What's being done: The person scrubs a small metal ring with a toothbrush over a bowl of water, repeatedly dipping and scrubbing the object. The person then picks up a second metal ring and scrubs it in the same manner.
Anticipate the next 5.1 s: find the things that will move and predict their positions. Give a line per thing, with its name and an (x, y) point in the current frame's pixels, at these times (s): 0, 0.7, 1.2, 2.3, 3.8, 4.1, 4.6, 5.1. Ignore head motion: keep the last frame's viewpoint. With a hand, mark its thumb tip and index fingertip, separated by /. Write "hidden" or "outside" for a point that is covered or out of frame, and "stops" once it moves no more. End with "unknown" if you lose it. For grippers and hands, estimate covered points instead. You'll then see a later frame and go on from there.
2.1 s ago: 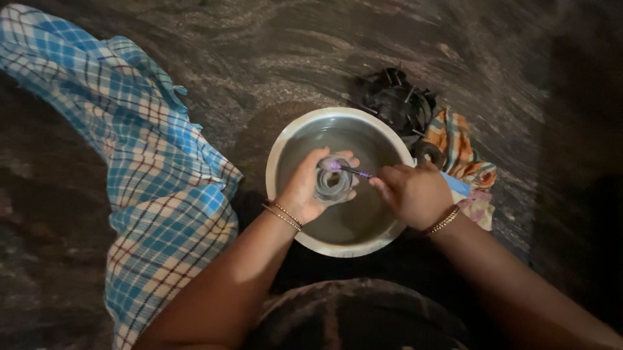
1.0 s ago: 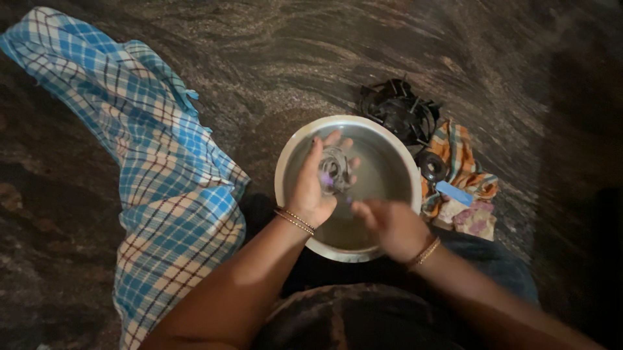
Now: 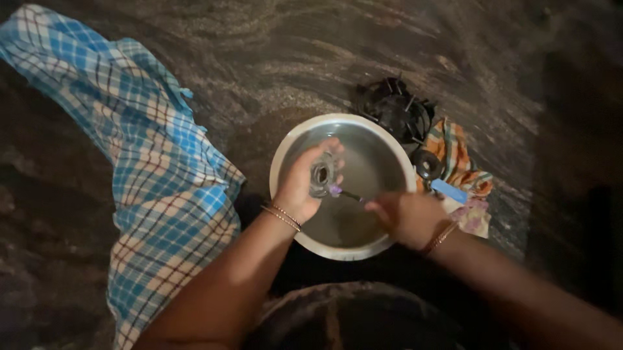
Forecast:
purple and black toothbrush: (357, 198) (373, 183) (361, 198) (370, 191) (351, 198) (355, 184) (348, 178) (348, 172)
left hand: (323, 147)/(337, 141) (325, 143)/(339, 145) (325, 150)/(343, 151) (320, 144)/(337, 145) (316, 159)/(335, 157) (318, 156)/(327, 155) (312, 181)/(311, 176) (307, 166)/(313, 162)
right hand: (371, 209)/(380, 209) (382, 192)/(396, 195) (375, 207)/(387, 211) (381, 200)/(392, 197) (360, 209)/(363, 207) (371, 199)/(375, 196) (358, 200)/(360, 193) (356, 184)/(353, 184)

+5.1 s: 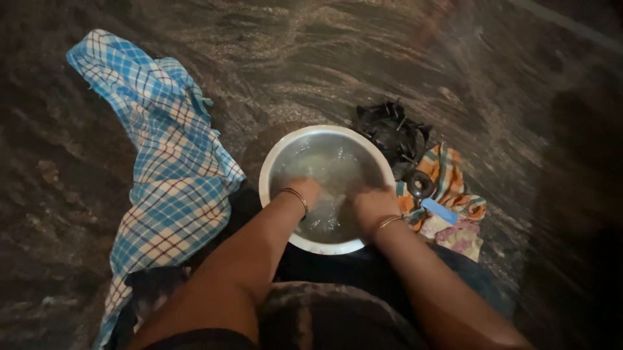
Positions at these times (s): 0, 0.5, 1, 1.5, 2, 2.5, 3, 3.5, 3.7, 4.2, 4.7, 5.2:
purple and black toothbrush: (353, 190) (353, 184) (356, 172) (352, 204) (358, 181) (368, 165) (372, 167) (371, 175) stops
dark metal burner ring: hidden hidden (321, 160) (322, 161) (323, 161) (324, 162) (330, 155) (336, 161) (335, 162) (339, 165) (339, 163) (322, 189)
left hand: (314, 180)/(321, 178) (318, 172)/(326, 165) (326, 156)/(326, 150) (307, 209)/(318, 192) (323, 193)/(331, 182) (332, 157)/(330, 147) (340, 146)/(338, 134) (330, 148)/(336, 140) (325, 152)/(331, 142) (332, 155)/(339, 149) (334, 151)/(340, 143) (322, 182)/(328, 178)
right hand: (359, 202)/(356, 202) (368, 194)/(363, 186) (373, 186)/(371, 177) (365, 208)/(366, 206) (374, 188)/(372, 186) (385, 178)/(385, 170) (383, 178)/(377, 172) (375, 187)/(376, 178) (378, 187)/(378, 180) stops

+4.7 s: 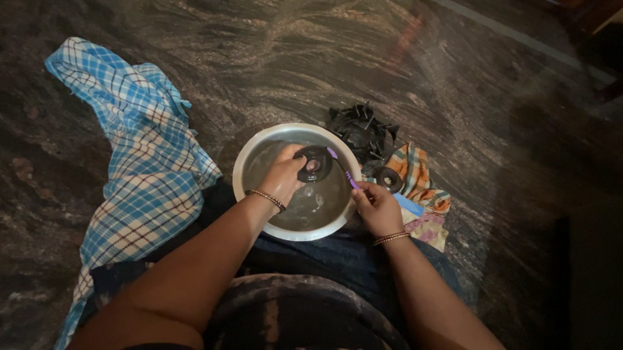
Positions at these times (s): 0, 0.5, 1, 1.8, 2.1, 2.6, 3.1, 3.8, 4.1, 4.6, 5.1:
purple and black toothbrush: (347, 173) (348, 174) (356, 162) (418, 187) (434, 228) (406, 213) (418, 184) (357, 173) (327, 176) stops
dark metal burner ring: (312, 164) (299, 190) (324, 169) (355, 164) (401, 194) (388, 191) (306, 172) (307, 168) (301, 171) (308, 175) (310, 175)
left hand: (308, 153)/(314, 146) (299, 184)/(305, 180) (317, 166)/(325, 159) (350, 154)/(350, 144) (403, 181)/(406, 171) (387, 177)/(390, 169) (299, 141)/(314, 147) (299, 143)/(325, 142) (288, 144)/(316, 139) (294, 147)/(325, 142) (297, 149)/(327, 146)
right hand: (351, 187)/(350, 181) (353, 189)/(352, 184) (364, 186)/(368, 173) (423, 205)/(421, 187) (436, 239)/(435, 225) (403, 229)/(402, 213) (425, 200)/(413, 192) (356, 186)/(349, 179) (333, 196)/(331, 167) (341, 210)/(326, 174) (336, 210)/(326, 178)

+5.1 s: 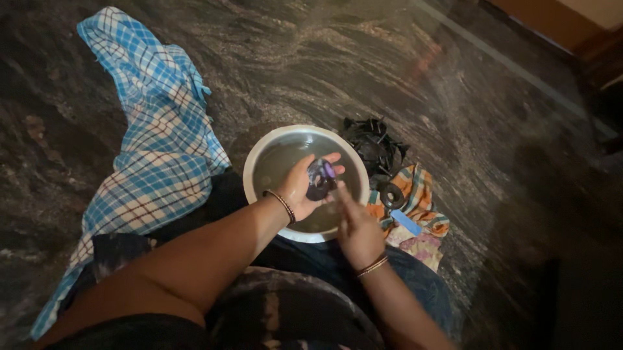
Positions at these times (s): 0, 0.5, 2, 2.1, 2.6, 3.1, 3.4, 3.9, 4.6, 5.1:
purple and black toothbrush: (337, 185) (326, 192) (341, 180) (323, 193) (331, 186) (340, 180) (338, 181) (325, 192) (325, 191) (332, 189)
left hand: (312, 152)/(341, 154) (312, 155)/(342, 157) (308, 153)/(341, 161) stops

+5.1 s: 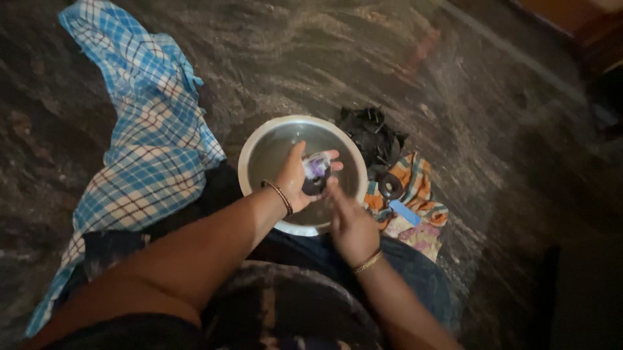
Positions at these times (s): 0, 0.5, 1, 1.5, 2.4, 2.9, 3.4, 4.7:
purple and black toothbrush: (329, 180) (343, 170) (331, 177) (335, 174) (334, 176) (339, 171) (344, 171) (327, 181)
left hand: (303, 142)/(340, 153) (305, 135)/(330, 142) (304, 140)/(337, 158) (306, 141)/(342, 164) (310, 144)/(339, 173) stops
right hand: (336, 208)/(331, 181) (343, 197)/(347, 172) (335, 204)/(333, 175) (341, 210)/(335, 176) (340, 208)/(336, 178) (345, 208)/(339, 175) (344, 209)/(341, 174) (340, 206)/(336, 176)

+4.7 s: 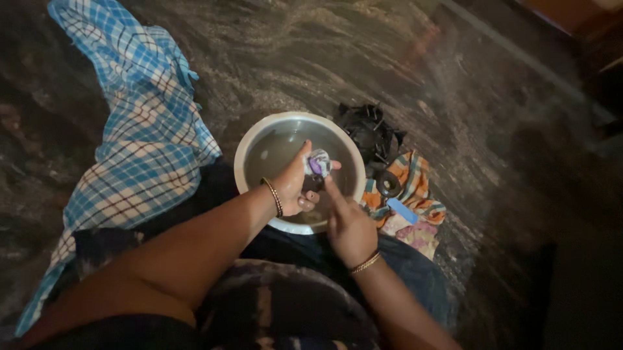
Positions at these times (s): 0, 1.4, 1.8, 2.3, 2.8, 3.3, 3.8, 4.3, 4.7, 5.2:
purple and black toothbrush: (325, 178) (324, 179) (334, 170) (338, 170) (333, 173) (322, 181) (329, 176) (336, 172) (330, 174) (339, 170)
left hand: (308, 140)/(335, 168) (310, 138)/(327, 173) (314, 149)/(324, 174) (316, 149)/(330, 174) (317, 148)/(331, 175) (313, 143)/(329, 167) stops

